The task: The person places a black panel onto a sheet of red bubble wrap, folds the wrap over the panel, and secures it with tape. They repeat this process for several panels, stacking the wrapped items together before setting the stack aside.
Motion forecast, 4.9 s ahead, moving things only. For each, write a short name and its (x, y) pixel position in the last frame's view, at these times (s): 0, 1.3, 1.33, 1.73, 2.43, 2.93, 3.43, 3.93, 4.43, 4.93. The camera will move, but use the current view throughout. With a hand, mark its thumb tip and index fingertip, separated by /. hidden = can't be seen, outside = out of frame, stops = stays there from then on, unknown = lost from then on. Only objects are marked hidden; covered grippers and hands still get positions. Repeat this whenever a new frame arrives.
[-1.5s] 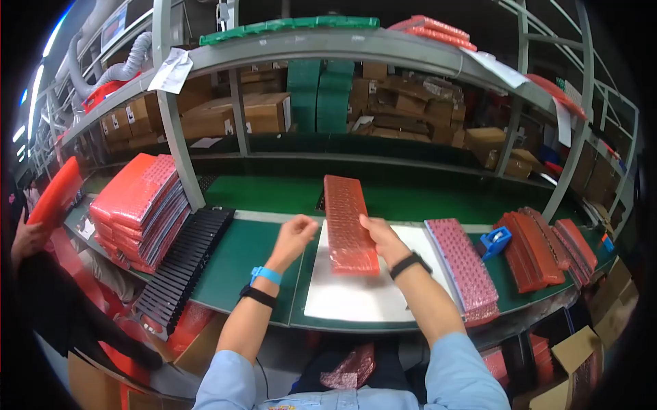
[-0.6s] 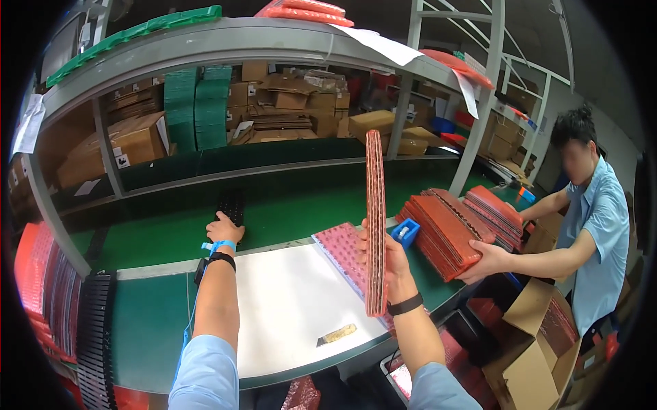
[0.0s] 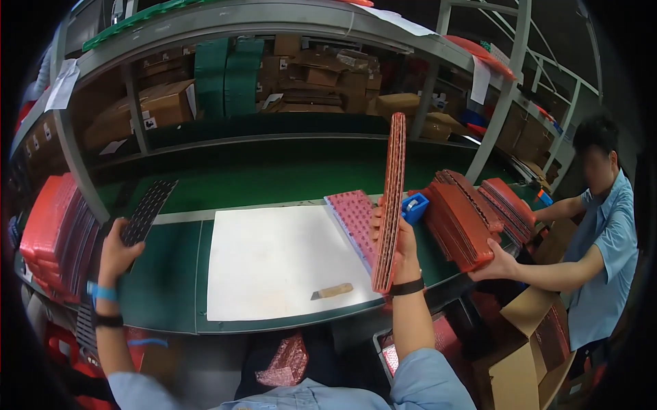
bundle of panels wrapped in red bubble wrap: (390, 203) (448, 220) (447, 222) (436, 223) stops
black dotted panel: (148, 212) (149, 257) (148, 257) (134, 263) stops
red bubble wrap sheet: (284, 363) (284, 363) (284, 363) (284, 363) (280, 345) (284, 235) (277, 267) (270, 224) (277, 269) (272, 297)
black dotted panel: hidden (140, 203) (140, 203) (140, 203) (140, 203) (140, 203) (140, 203) (164, 178) (175, 169) (230, 242)
left hand: (140, 246)/(129, 224) (157, 298)/(136, 276) (156, 295)/(135, 274) (142, 291)/(121, 269) (270, 383)/(274, 312) (294, 335)/(298, 318) (261, 338)/(256, 324) (277, 348)/(279, 332) (277, 337)/(278, 320) (283, 342)/(283, 331)
right hand: (391, 208)/(378, 199) (440, 203)/(440, 193) (441, 211)/(442, 199) (416, 268)/(409, 245) (287, 356)/(288, 347) (283, 86)/(286, 89) (283, 179)/(285, 181) (185, 185)/(197, 174) (218, 184)/(226, 167) (256, 262)/(262, 242)

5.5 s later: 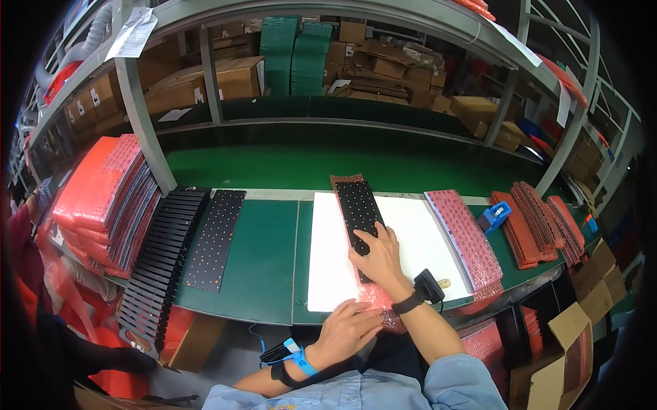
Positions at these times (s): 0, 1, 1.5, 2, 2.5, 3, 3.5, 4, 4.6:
black dotted panel: (216, 239) (216, 239) (216, 239) (216, 239) (216, 239) (216, 239) (216, 241) (232, 238) (364, 245)
red bubble wrap sheet: (372, 287) (385, 287) (380, 292) (382, 295) (362, 248) (360, 249) (360, 252) (367, 257) (369, 306)
black dotted panel: (361, 225) (367, 230) (364, 231) (367, 231) (360, 239) (357, 236) (364, 242) (364, 242) hidden
left hand: (379, 327)/(381, 318) (383, 308)/(385, 285) (383, 309)/(379, 286) (381, 310)/(382, 286) (382, 322)/(388, 306) (365, 311)/(366, 299) (369, 311)/(369, 300) (369, 308)/(366, 304) (366, 329)/(368, 311)
right hand: (352, 251)/(358, 231) (356, 182)/(360, 180) (355, 183)/(355, 183) (365, 177)/(358, 172) (381, 271)/(381, 270) (382, 299)/(374, 288) (204, 241)/(215, 219) (209, 245)/(221, 218) (346, 246)/(354, 219)

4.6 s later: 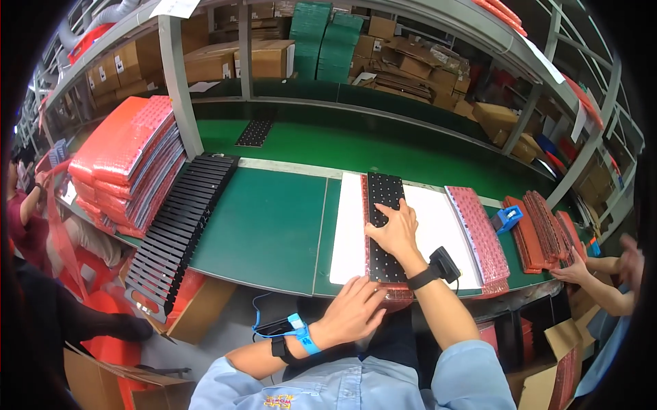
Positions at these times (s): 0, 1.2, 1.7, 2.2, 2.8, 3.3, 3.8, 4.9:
black dotted panel: (387, 228) (381, 230) (401, 158) hidden hidden hidden hidden hidden
red bubble wrap sheet: (388, 285) (396, 291) (399, 246) (398, 226) (387, 235) (378, 233) (389, 232) (389, 232)
black dotted panel: (257, 130) (257, 130) (257, 130) (257, 130) (257, 130) (257, 130) (345, 139) (386, 219)
left hand: (381, 309)/(386, 290) (389, 296)/(396, 280) (390, 286)/(397, 272) (404, 318)/(410, 305) (389, 353)/(391, 346) (362, 350)/(360, 340) (340, 270)/(342, 265) (352, 271)/(355, 264)
right hand: (369, 227)/(379, 203) (378, 190)/(378, 179) (415, 119)/(412, 102) (408, 255)/(404, 249) (392, 269)/(391, 253) (384, 280)/(382, 258) (340, 145)/(348, 136) (371, 239)/(385, 220)

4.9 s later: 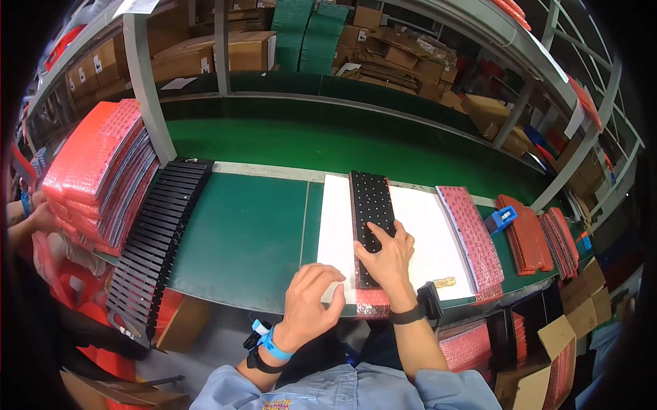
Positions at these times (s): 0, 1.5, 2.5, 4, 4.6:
red bubble wrap sheet: (372, 295) (380, 239) (374, 239) (374, 233) (369, 222)
left hand: (338, 287)/(341, 279) (387, 302)/(395, 283) (341, 324)/(342, 313) (378, 275)/(392, 260) (366, 260)/(374, 249)
right hand: (358, 246)/(372, 225) (393, 202)/(399, 193) (393, 325)/(394, 324) (376, 330)/(371, 322) (372, 330)/(369, 324)

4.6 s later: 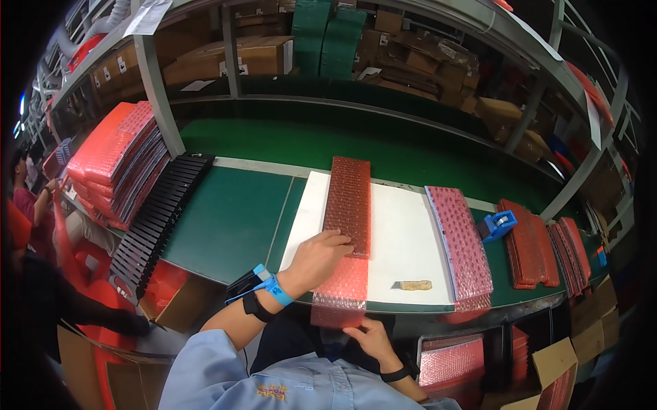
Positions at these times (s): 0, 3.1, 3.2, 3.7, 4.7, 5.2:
left hand: (340, 257)/(349, 247) (299, 298)/(312, 302) (301, 298)/(312, 302) (300, 298)/(309, 304) (299, 298)/(316, 302) (303, 299)/(320, 301)
right hand: (344, 329)/(343, 324) (386, 286)/(383, 298) stops

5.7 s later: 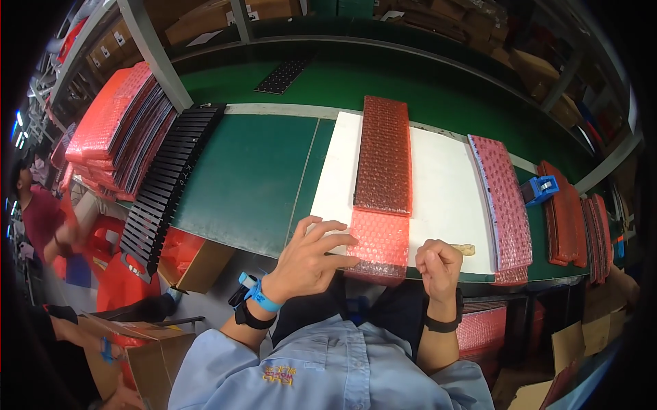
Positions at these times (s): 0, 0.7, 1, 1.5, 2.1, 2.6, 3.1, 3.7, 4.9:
red bubble wrap sheet: (384, 174) (384, 174) (384, 174) (384, 174) (384, 174) (384, 174) (384, 174) (395, 241) (385, 181)
black dotted panel: (282, 75) (282, 75) (282, 75) (331, 71) (373, 128) (374, 148) (377, 148) (386, 152) hidden
left hand: (329, 260)/(352, 263) (333, 258)/(354, 262) (331, 260)/(347, 259) (336, 262)/(337, 255) (333, 254)/(337, 252) (329, 251)/(335, 250) (329, 247)/(339, 240) (397, 258)/(395, 217) (379, 296)/(394, 281)
right hand: (426, 250)/(420, 262) (427, 251)/(422, 263) (375, 132)/(376, 130) (309, 78)/(327, 72) (374, 155)/(389, 132) (370, 171)/(383, 149) (378, 145)/(394, 123) (381, 113)/(384, 103) (384, 239)/(391, 212)

